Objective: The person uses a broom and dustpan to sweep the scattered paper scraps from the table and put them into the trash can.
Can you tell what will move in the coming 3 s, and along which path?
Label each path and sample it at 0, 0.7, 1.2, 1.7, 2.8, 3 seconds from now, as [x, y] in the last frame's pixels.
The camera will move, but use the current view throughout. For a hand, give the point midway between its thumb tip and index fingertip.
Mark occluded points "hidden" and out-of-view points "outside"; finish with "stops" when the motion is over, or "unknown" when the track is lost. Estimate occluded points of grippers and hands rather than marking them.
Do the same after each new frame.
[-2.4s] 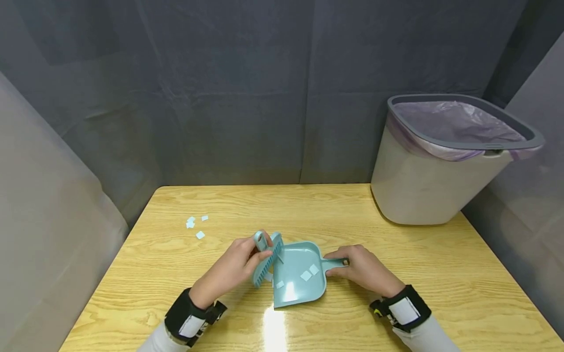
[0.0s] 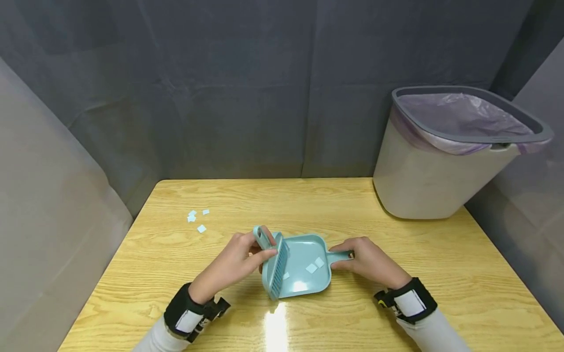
teal hand brush: [275, 262] [258, 257] [271, 267] [257, 250] [252, 253] [252, 253]
teal dustpan: [307, 265] [306, 266] [304, 266] [305, 265] [362, 163] [383, 141]
light blue paper scrap: [311, 268] [311, 268] [311, 268] [309, 267] [362, 172] [383, 152]
light blue paper scrap: [319, 262] [319, 262] [319, 262] [316, 261] [376, 170] [398, 151]
light blue paper scrap: [284, 248] [284, 248] [284, 248] [287, 245] [344, 139] [367, 117]
light blue paper scrap: [285, 276] [285, 276] [285, 276] [286, 278] [325, 169] [345, 147]
light blue paper scrap: hidden [279, 274] [282, 273] [285, 272] [328, 162] [348, 140]
left hand: [279, 250] [271, 247] [282, 257] [265, 238] [262, 241] [262, 242]
right hand: [331, 258] [330, 258] [328, 260] [328, 257] [399, 170] [426, 151]

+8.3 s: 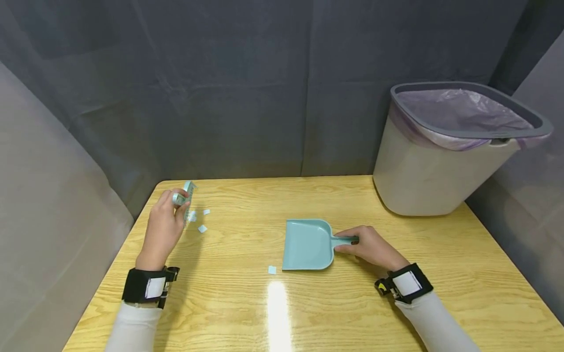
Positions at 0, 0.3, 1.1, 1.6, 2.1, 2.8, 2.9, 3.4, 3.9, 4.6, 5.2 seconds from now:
teal hand brush: [185, 196] [188, 201] [199, 213] [208, 218] [219, 224] [226, 228] [224, 220] [223, 217] [231, 226] [243, 238] [248, 249]
light blue paper scrap: [203, 229] [203, 229] [203, 229] [205, 232] [217, 240] [230, 252] [230, 252] [230, 252] [230, 252] [235, 263] [241, 276]
light blue paper scrap: [206, 211] [206, 211] [209, 214] [218, 220] [230, 228] [243, 240] [243, 240] [243, 240] [243, 240] [248, 246] [257, 256]
left hand: [192, 200] [195, 205] [201, 216] [210, 220] [223, 226] [229, 224] [227, 218] [226, 219] [234, 227] [248, 239] [256, 246]

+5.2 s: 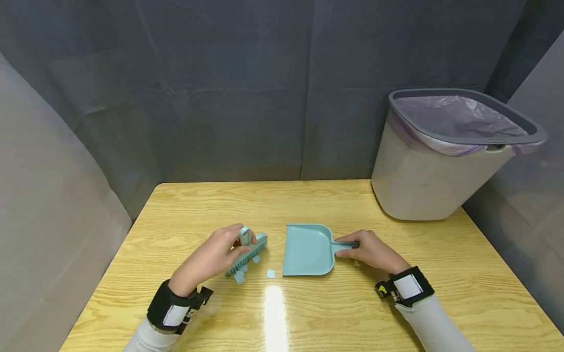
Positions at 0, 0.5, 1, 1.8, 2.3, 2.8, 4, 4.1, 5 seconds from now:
teal hand brush: [247, 252] [255, 258] [250, 253] [226, 259] [240, 264] [255, 266] [267, 266] [267, 266] [270, 256]
teal dustpan: [312, 249] [315, 255] [317, 260] [318, 266] [315, 270] [313, 271] [305, 273] stops
light blue paper scrap: [256, 259] [265, 270] [267, 271] [267, 271] [267, 271] [267, 271] hidden hidden hidden
left hand: [255, 249] [262, 256] [256, 249] [237, 248] [251, 252] [266, 255] [278, 257] [279, 257] [274, 244]
right hand: [335, 246] [339, 251] [341, 255] [342, 262] [340, 266] [338, 267] [331, 270] stops

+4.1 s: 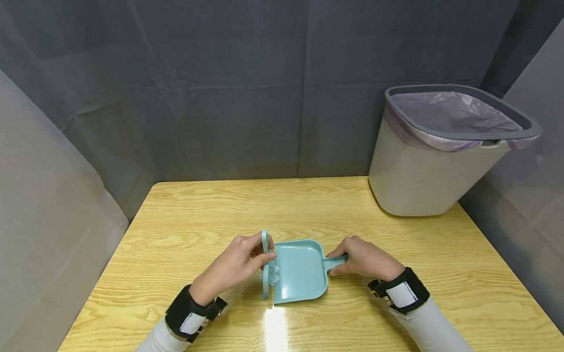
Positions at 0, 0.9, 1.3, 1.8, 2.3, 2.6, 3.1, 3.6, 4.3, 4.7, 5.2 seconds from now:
teal hand brush: [265, 264] [268, 254] [253, 260] [268, 271] [269, 269] [270, 267] [272, 265] [259, 254] [268, 265] [261, 253] [250, 250]
teal dustpan: [303, 270] [303, 269] [303, 270] [302, 270] [301, 270] [301, 269] [301, 268] [300, 268] [299, 267] [300, 266] [305, 251]
left hand: [277, 255] [271, 241] [264, 246] [279, 257] [281, 256] [281, 256] [280, 253] [267, 244] [278, 253] [268, 241] [259, 237]
right hand: [329, 267] [328, 265] [328, 266] [327, 267] [327, 266] [327, 266] [325, 265] [325, 264] [324, 263] [324, 260] [330, 246]

